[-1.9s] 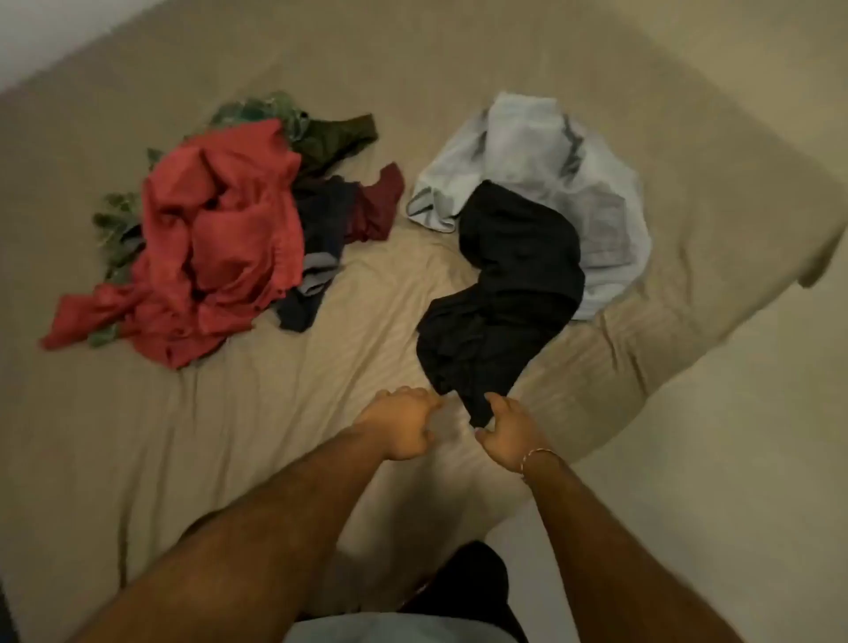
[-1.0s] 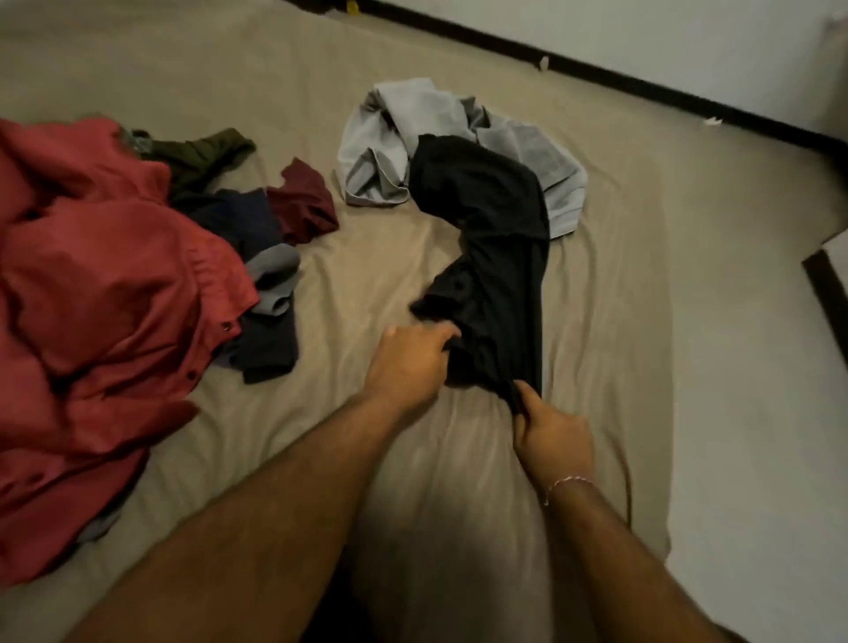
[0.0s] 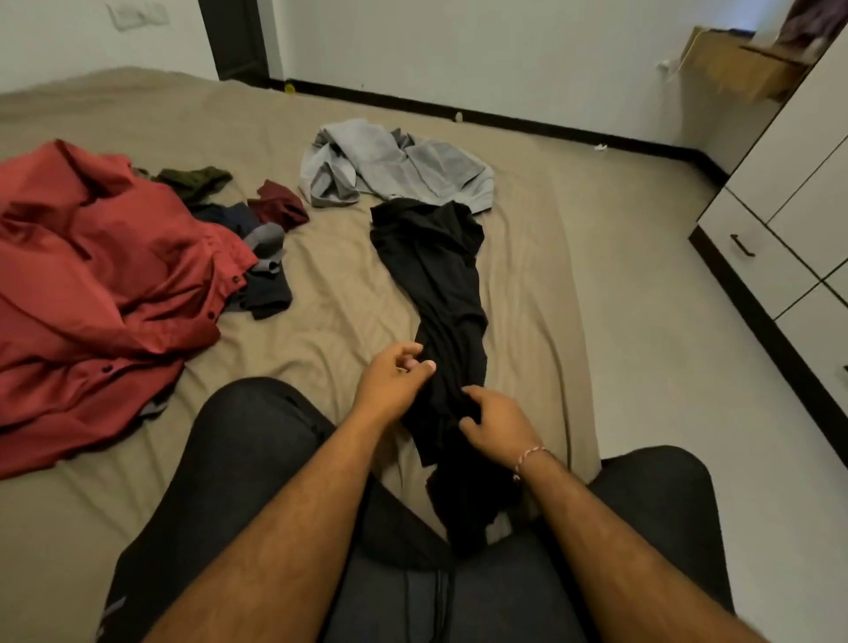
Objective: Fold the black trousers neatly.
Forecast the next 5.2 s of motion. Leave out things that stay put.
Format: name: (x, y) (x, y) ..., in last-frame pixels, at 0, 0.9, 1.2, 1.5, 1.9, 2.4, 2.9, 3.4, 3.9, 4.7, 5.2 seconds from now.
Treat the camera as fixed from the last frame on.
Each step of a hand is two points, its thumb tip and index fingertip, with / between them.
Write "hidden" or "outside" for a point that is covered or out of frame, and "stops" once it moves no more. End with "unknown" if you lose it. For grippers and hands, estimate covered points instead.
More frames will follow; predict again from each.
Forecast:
black zip-collar shirt: (448, 351) (443, 437) (447, 429) (453, 423) (444, 460) (431, 434) (449, 259) (456, 146) (479, 209) (390, 502) (405, 495)
left hand: (429, 360)/(426, 353) (437, 355)/(459, 373) (425, 379)/(443, 357) (420, 356)/(421, 343) (444, 367)/(455, 372) (393, 334)/(400, 337) (378, 6)/outside outside unknown
right hand: (463, 421)/(456, 392) (468, 420)/(449, 411) (532, 369)/(535, 358) (503, 363)/(495, 378) (449, 403)/(429, 376) (447, 390)/(479, 347) (555, 209)/(569, 187) outside unknown

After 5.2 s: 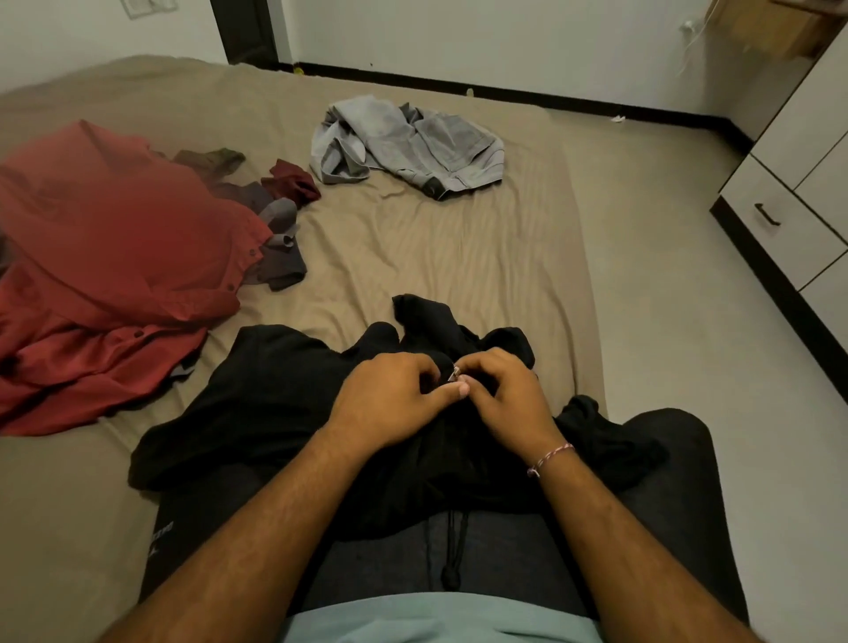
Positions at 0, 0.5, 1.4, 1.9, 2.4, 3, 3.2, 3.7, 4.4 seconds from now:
black zip-collar shirt: (417, 451) (423, 451) (425, 462) (452, 462) (402, 436) (411, 452) (435, 452) (424, 443) (429, 420)
left hand: (467, 382)/(433, 392) (458, 378)/(448, 382) (453, 383)/(436, 398) (483, 402)/(460, 422) (448, 320)/(429, 364) (460, 361)/(473, 340) (447, 373)/(468, 346) (422, 334)/(430, 298) (393, 333)/(405, 322)
right hand: (461, 379)/(454, 374) (461, 371)/(457, 366) (462, 375)/(455, 374) (517, 344)/(515, 342) (450, 387)/(449, 380) (485, 351)/(470, 368) (495, 366)/(502, 349) (501, 353)/(492, 359) (551, 345)/(540, 347)

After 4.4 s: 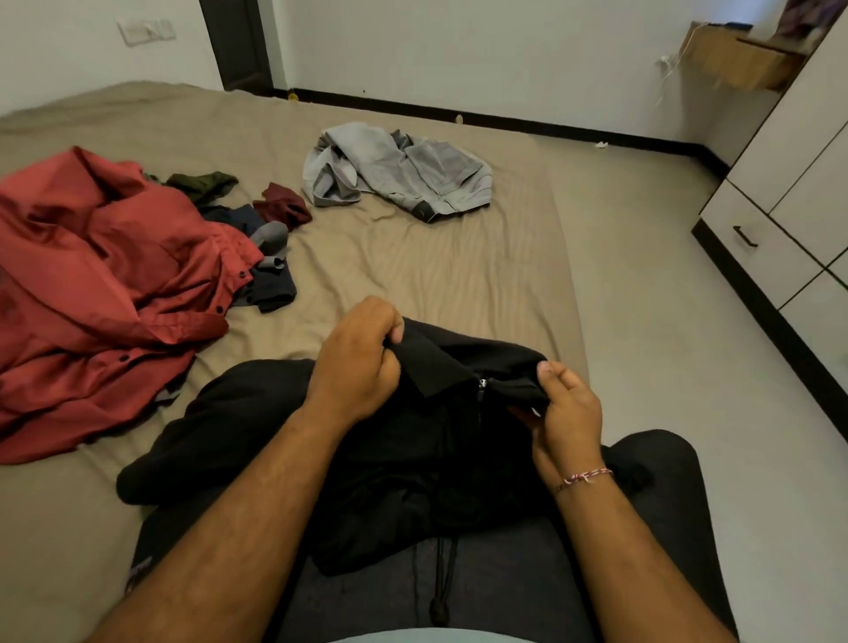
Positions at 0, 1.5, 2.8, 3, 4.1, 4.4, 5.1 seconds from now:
black zip-collar shirt: (417, 444) (429, 386) (473, 392) (481, 335) (464, 344) outside (429, 258)
left hand: (381, 356)/(394, 345) (322, 388)/(300, 382) (428, 342)/(428, 344) (456, 250)/(448, 252) (384, 296)/(388, 298) (364, 5)/outside (278, 338)/(282, 329)
right hand: (538, 367)/(528, 370) (542, 289)/(546, 275) (526, 320)/(529, 321) (561, 239)/(563, 245) (524, 310)/(516, 314) (568, 69)/(581, 22) (551, 350)/(535, 329)

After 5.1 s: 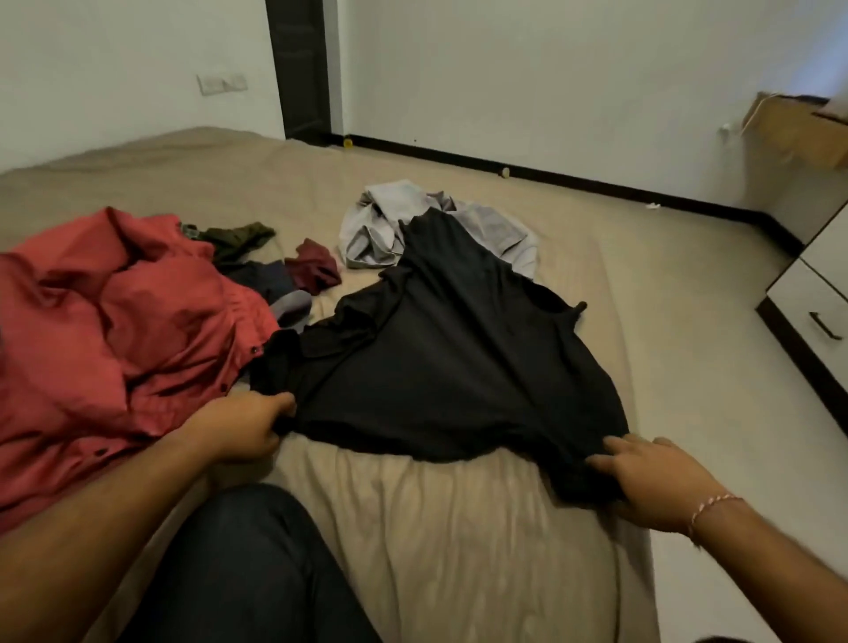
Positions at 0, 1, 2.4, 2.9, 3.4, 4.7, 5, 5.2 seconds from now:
black zip-collar shirt: (457, 358) (444, 366) (509, 383) (493, 387) (478, 381) (476, 387) (466, 404) (454, 409)
left hand: (274, 436)/(282, 423) (215, 386)/(209, 384) (560, 313)/(561, 315) (460, 325)/(444, 294) (393, 276)/(384, 277) (280, 464)/(296, 404) (187, 461)/(212, 431) (168, 461)/(197, 438)
right hand: (598, 493)/(578, 457) (582, 458)/(576, 447) (627, 373)/(624, 363) (572, 365)/(597, 330) (493, 432)/(493, 408) (444, 532)/(452, 466) (558, 534)/(549, 477) (618, 558)/(592, 523)

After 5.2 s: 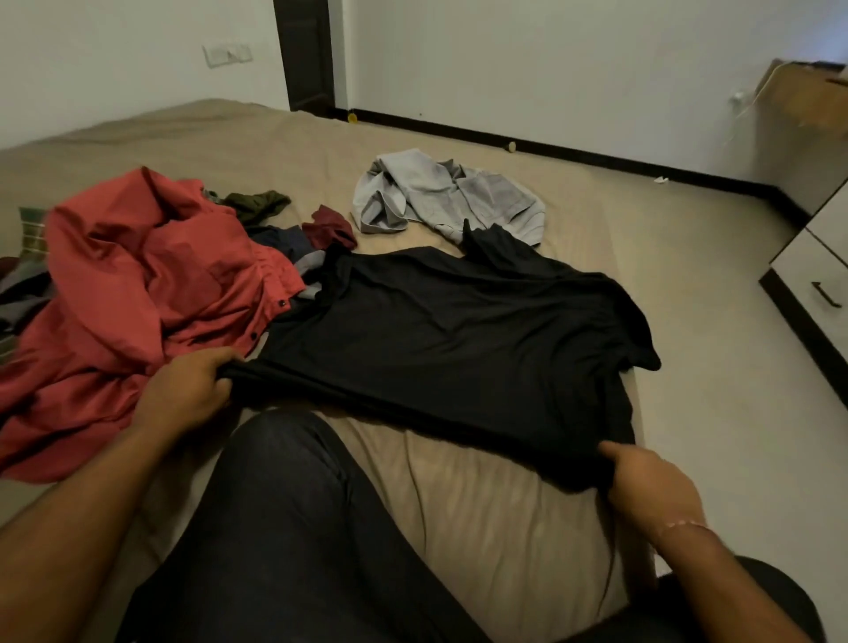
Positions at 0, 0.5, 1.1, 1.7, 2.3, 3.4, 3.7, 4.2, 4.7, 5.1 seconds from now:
black zip-collar shirt: (470, 351) (473, 328) (480, 317) (484, 335) (494, 361) (439, 381) (457, 387) (463, 403) (475, 409) (528, 412)
left hand: (217, 392)/(241, 373) (243, 314)/(265, 302) (356, 355)/(368, 316) (311, 355)/(344, 336) (359, 319)/(326, 307) (364, 307)/(363, 299) (333, 298)/(337, 290) (295, 374)/(294, 374) (309, 371)/(302, 356) (423, 293)/(424, 315)
right hand: (618, 476)/(596, 450) (644, 383)/(621, 381) (544, 400)/(542, 357) (634, 428)/(588, 392) (496, 421)/(488, 380) (525, 268)/(523, 272) (591, 272)/(593, 278) (599, 466)/(567, 427) (521, 424)/(524, 386) (505, 404)/(516, 381)

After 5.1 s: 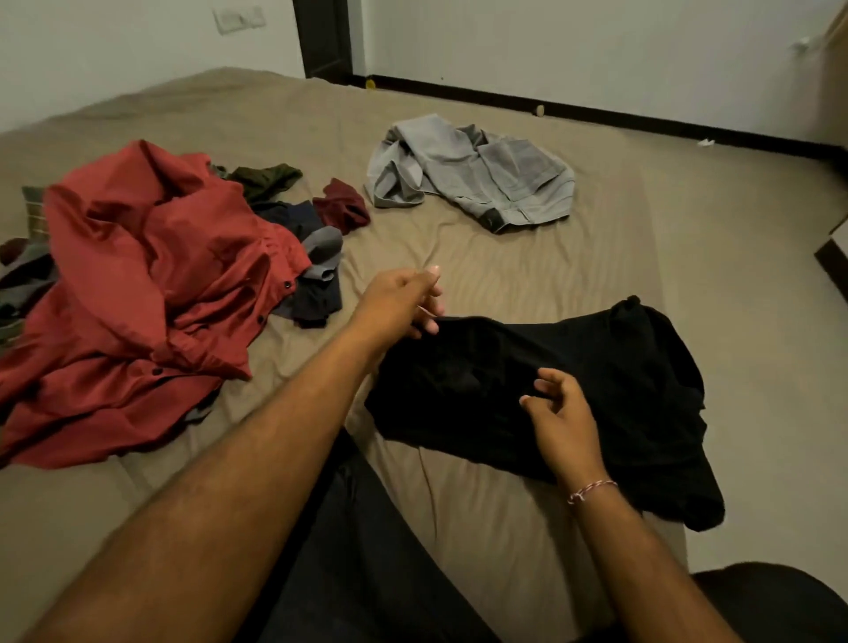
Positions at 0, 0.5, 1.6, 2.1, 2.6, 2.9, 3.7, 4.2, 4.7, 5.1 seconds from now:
black zip-collar shirt: (550, 404) (558, 396) (566, 402) (486, 383) (519, 391) (568, 274) (523, 397) (552, 337) (610, 177) (601, 125)
left hand: (434, 273)/(436, 298) (421, 359)/(408, 341) (438, 368)/(442, 343) (436, 329)/(446, 342) (508, 369)/(502, 366) (529, 324)/(549, 275) (467, 362)/(446, 356) (498, 311)/(489, 300) (572, 163)/(562, 157) (571, 118)/(557, 117)
right hand: (525, 395)/(538, 370) (444, 383)/(454, 350) (439, 407)/(480, 349) (501, 367)/(505, 323) (511, 404)/(533, 365) (622, 340)/(593, 322) (563, 390)/(569, 386) (589, 343)/(589, 330) (642, 183)/(638, 175) (632, 126)/(641, 115)

